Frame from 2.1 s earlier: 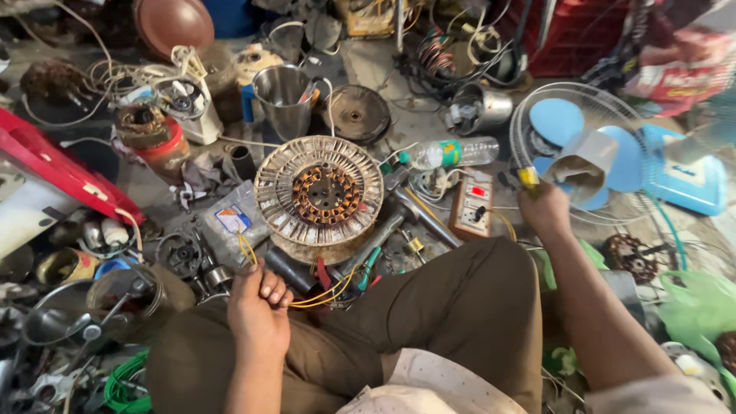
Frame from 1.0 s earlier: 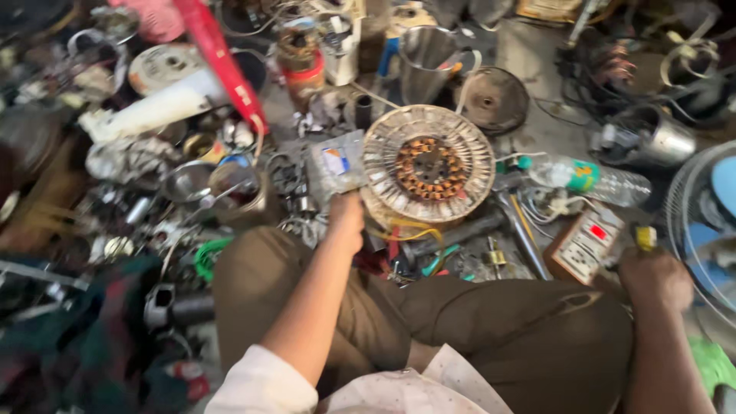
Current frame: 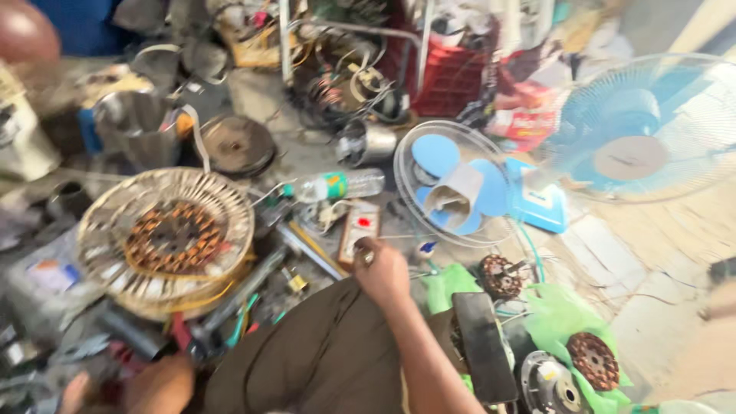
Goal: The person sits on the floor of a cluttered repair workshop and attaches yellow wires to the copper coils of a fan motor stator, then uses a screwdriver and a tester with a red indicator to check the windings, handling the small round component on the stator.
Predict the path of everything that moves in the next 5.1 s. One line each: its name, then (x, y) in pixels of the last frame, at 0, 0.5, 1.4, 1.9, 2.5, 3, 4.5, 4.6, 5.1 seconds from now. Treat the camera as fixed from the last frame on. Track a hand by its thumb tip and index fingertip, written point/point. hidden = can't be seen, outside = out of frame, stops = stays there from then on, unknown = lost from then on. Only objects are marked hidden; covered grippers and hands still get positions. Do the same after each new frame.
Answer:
yellow tester screwdriver: (367, 256) (382, 261) hidden hidden hidden hidden hidden hidden hidden
left hand: (196, 341)/(173, 365) (194, 341)/(182, 353) outside outside outside outside (239, 389)/(234, 387) (252, 397)/(252, 386) outside
right hand: (356, 252)/(356, 240) (366, 249)/(369, 238) outside/(358, 389) outside/(357, 392) (83, 371)/(49, 343) (75, 345)/(36, 373) (277, 296)/(294, 274) (287, 288)/(302, 268) (295, 260)/(305, 245)

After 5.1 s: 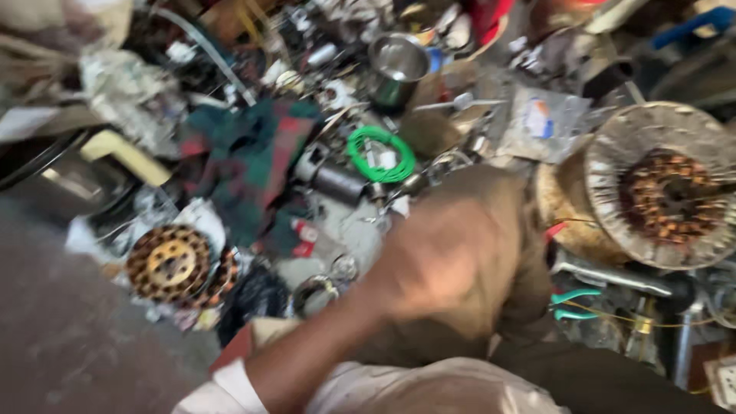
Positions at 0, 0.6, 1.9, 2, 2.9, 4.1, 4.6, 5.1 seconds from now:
small round flux tin with solder wire: hidden hidden (692, 114) (690, 124) (727, 170) (709, 179) (710, 150) (716, 166)
left hand: (468, 255)/(489, 239) (351, 237)/(350, 236) (689, 107)/(710, 89) (686, 115)/(704, 102) (734, 153)/outside (684, 181)/(724, 161) (708, 135)/(728, 124) (719, 149)/(735, 142)
right hand: (679, 321)/(706, 325) (708, 354)/(734, 360) outside outside outside outside outside outside

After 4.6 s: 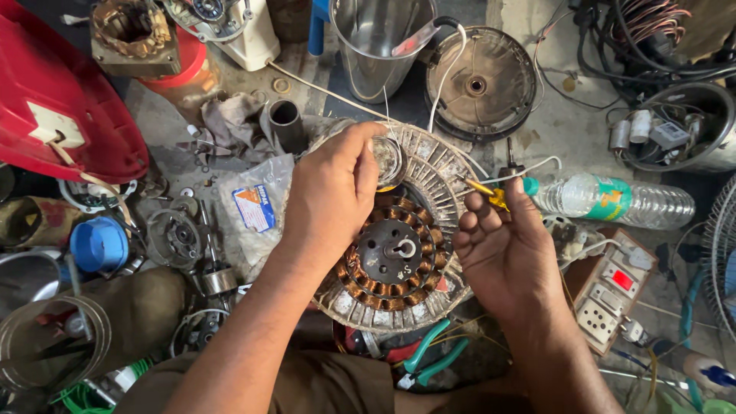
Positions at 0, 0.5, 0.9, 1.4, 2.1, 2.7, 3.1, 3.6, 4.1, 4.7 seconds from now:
yellow tester screwdriver: (492, 195) (526, 204) (518, 220) (514, 221) (473, 308) (458, 310) (517, 295) (501, 206) (499, 234) (499, 217)
small round flux tin with solder wire: (384, 162) (400, 175) (406, 182) (404, 182) (377, 164) (375, 166) (399, 174) (422, 187) (425, 188) (418, 184)
left hand: (371, 149)/(377, 128) (388, 159)/(396, 142) (392, 165)/(403, 147) (384, 171)/(417, 148) (363, 140)/(380, 134) (361, 140)/(380, 136) (382, 153)/(402, 143) (401, 159)/(412, 156) (402, 168)/(419, 166) (392, 161)/(406, 155)
right hand: (522, 183)/(489, 192) (523, 191)/(512, 194) (496, 214)/(504, 199) (488, 212)/(498, 200) (478, 308)/(473, 249) (467, 319)/(446, 263) (485, 278)/(488, 237) (467, 201)/(461, 195) (476, 223)/(485, 211) (492, 208)/(481, 198)

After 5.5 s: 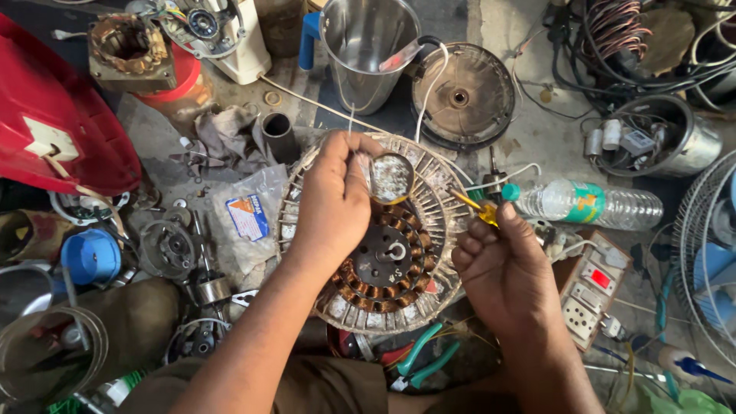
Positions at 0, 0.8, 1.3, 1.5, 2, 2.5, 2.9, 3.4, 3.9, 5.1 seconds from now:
yellow tester screwdriver: (483, 210) (483, 300) (480, 303) (480, 300) (476, 244) (443, 217) (449, 223) (487, 266) (465, 246) (481, 300)
small round flux tin with solder wire: (389, 178) (386, 181) (387, 182) (388, 183) (404, 177) (411, 189) (407, 184) (398, 186) (411, 210) (402, 201)
left hand: (363, 155)/(373, 152) (358, 165)/(373, 156) (360, 164)/(373, 158) (362, 160)/(377, 154) (379, 166)/(392, 161) (385, 174)/(395, 171) (384, 171)/(392, 168) (377, 166)/(387, 165) (396, 188)/(404, 185) (387, 178)/(396, 177)
right hand: (510, 208)/(487, 212) (494, 318)/(489, 291) (486, 318)/(482, 291) (487, 320)/(486, 293) (482, 265)/(494, 238) (448, 231)/(448, 202) (460, 234)/(457, 211) (505, 277)/(499, 258) (472, 259)/(472, 239) (477, 308)/(479, 290)

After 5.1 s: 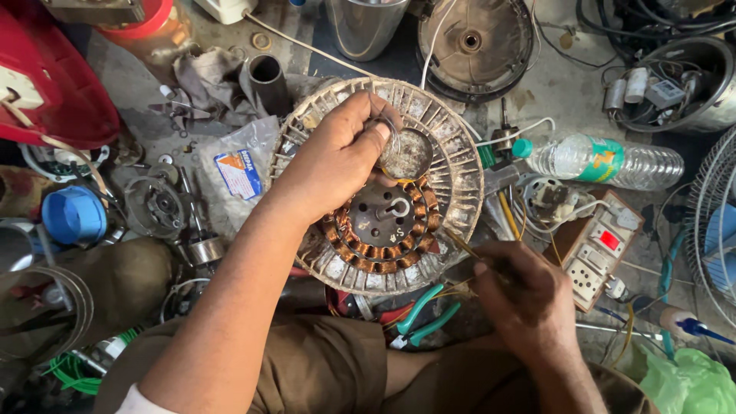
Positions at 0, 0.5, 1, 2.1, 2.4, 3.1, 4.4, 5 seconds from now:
yellow tester screwdriver: (485, 260) (488, 262) (486, 261) (455, 227) (476, 224) (482, 258) (442, 192) (442, 192)
small round flux tin with solder wire: (405, 154) (404, 154) (405, 155) (429, 173) (430, 173) (399, 166) (323, 128) (377, 132)
left hand: (389, 129)/(399, 128) (389, 127)/(399, 128) (389, 129)/(399, 130) (406, 152)/(415, 150) (410, 149)/(420, 145) (379, 143)/(388, 139) (316, 116)/(319, 106) (316, 110)/(316, 99)
right hand: (482, 268)/(484, 250) (481, 269)/(486, 247) (480, 267)/(484, 245) (457, 237)/(454, 209) (466, 231)/(471, 201) (477, 265)/(478, 237) (464, 220)/(469, 192) outside

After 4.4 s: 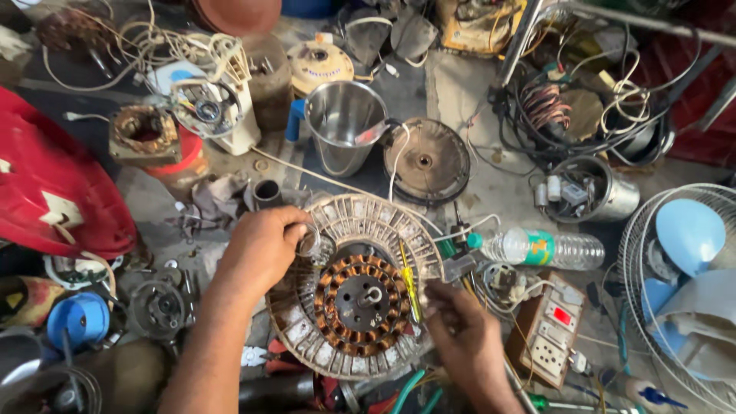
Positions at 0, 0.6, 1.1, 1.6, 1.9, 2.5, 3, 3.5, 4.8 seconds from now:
small round flux tin with solder wire: (315, 246) (350, 253) stops
soldering iron with pink handle: (373, 133) (381, 119) (507, 248) (483, 259) (485, 262) (495, 259) (498, 262) stops
left hand: (304, 227)/(306, 219) (305, 223)/(304, 214) (358, 223)/(357, 214) (356, 226)/(353, 217) (359, 229)/(357, 220) (363, 230)/(362, 220) (362, 233)/(365, 223) (360, 232)/(363, 222) (360, 239)/(365, 228)
right hand: (433, 308)/(434, 283) (395, 112)/(399, 105) (531, 267)/(519, 264) (498, 278)/(498, 264) (497, 283)/(500, 267) (518, 270)/(502, 266) (521, 272)/(505, 270) stops

